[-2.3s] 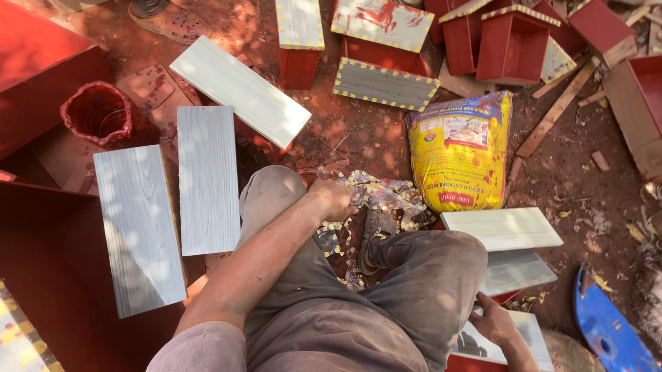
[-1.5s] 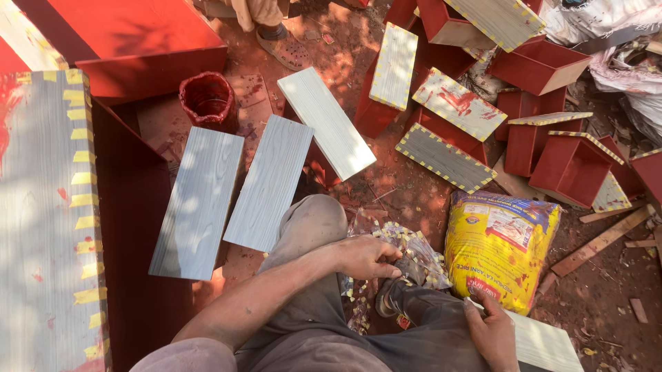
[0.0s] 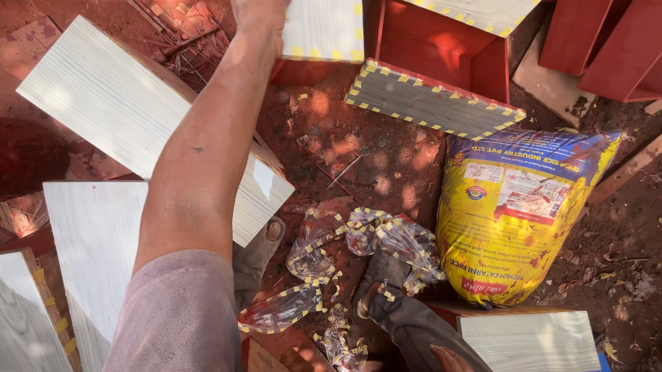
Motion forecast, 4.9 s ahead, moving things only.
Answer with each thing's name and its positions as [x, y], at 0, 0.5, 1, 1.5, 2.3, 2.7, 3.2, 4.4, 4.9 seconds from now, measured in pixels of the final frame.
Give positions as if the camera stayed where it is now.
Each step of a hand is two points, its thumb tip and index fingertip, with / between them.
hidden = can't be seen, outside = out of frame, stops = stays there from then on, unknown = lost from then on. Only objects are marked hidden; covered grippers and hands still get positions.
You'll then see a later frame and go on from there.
red wooden house-shaped box with tape-edged pale roof: hidden [345, 120] [369, 302] [367, 350] [375, 369] outside [356, 368] [349, 353] [352, 350]
right hand: [427, 367]/[435, 343] outside/[421, 361] [443, 365]/[489, 334] outside/[416, 346] [415, 363]/[431, 335] outside/[437, 360] outside/[422, 365] [413, 367]/[418, 361] [421, 367]/[422, 357]

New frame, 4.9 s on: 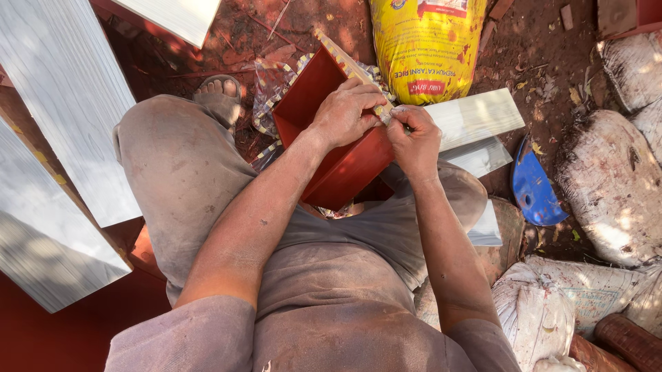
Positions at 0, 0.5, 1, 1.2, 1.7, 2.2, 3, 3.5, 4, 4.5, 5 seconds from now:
red wooden house-shaped box with tape-edged pale roof: [331, 124] [338, 126] [337, 124] [340, 126] [340, 126] [343, 123] [358, 126] [372, 130] [363, 126] [347, 128] [323, 125]
strip of yellow-patched masking tape: hidden hidden hidden hidden hidden [388, 122] [444, 150] [517, 175] [422, 143] [393, 140] [350, 163]
left hand: [377, 124]/[382, 103] [374, 121]/[383, 102] [377, 122]/[384, 103] [378, 122]/[384, 103] [379, 130]/[381, 105] [382, 134]/[381, 104] [380, 126]/[378, 106] [373, 124]/[376, 107] [365, 125]/[368, 103] [362, 122]/[367, 83] [349, 100]/[348, 69]
right hand: [394, 121]/[394, 114] [390, 121]/[396, 120] [400, 122]/[402, 122] [404, 126]/[401, 127] [394, 124]/[395, 128] [398, 126]/[397, 130] [468, 160]/[468, 162] [530, 186]/[526, 181] [437, 130]/[433, 128] [394, 135]/[394, 136] [359, 136]/[360, 137]

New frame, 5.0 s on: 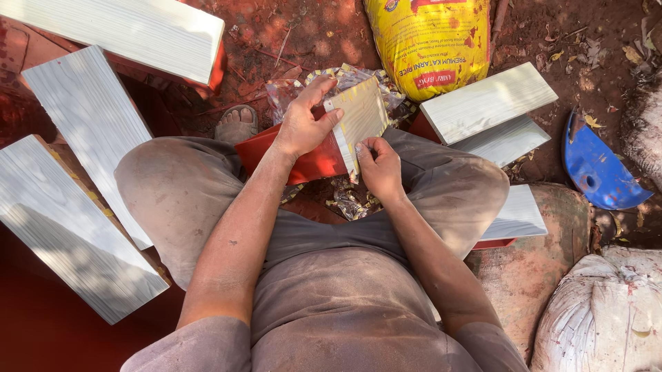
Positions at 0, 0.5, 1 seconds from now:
left hand: [341, 112]/[335, 84] [325, 95]/[315, 74] [320, 92]/[308, 70]
right hand: [360, 145]/[362, 145] [358, 148]/[356, 145] [354, 167]/[357, 161]

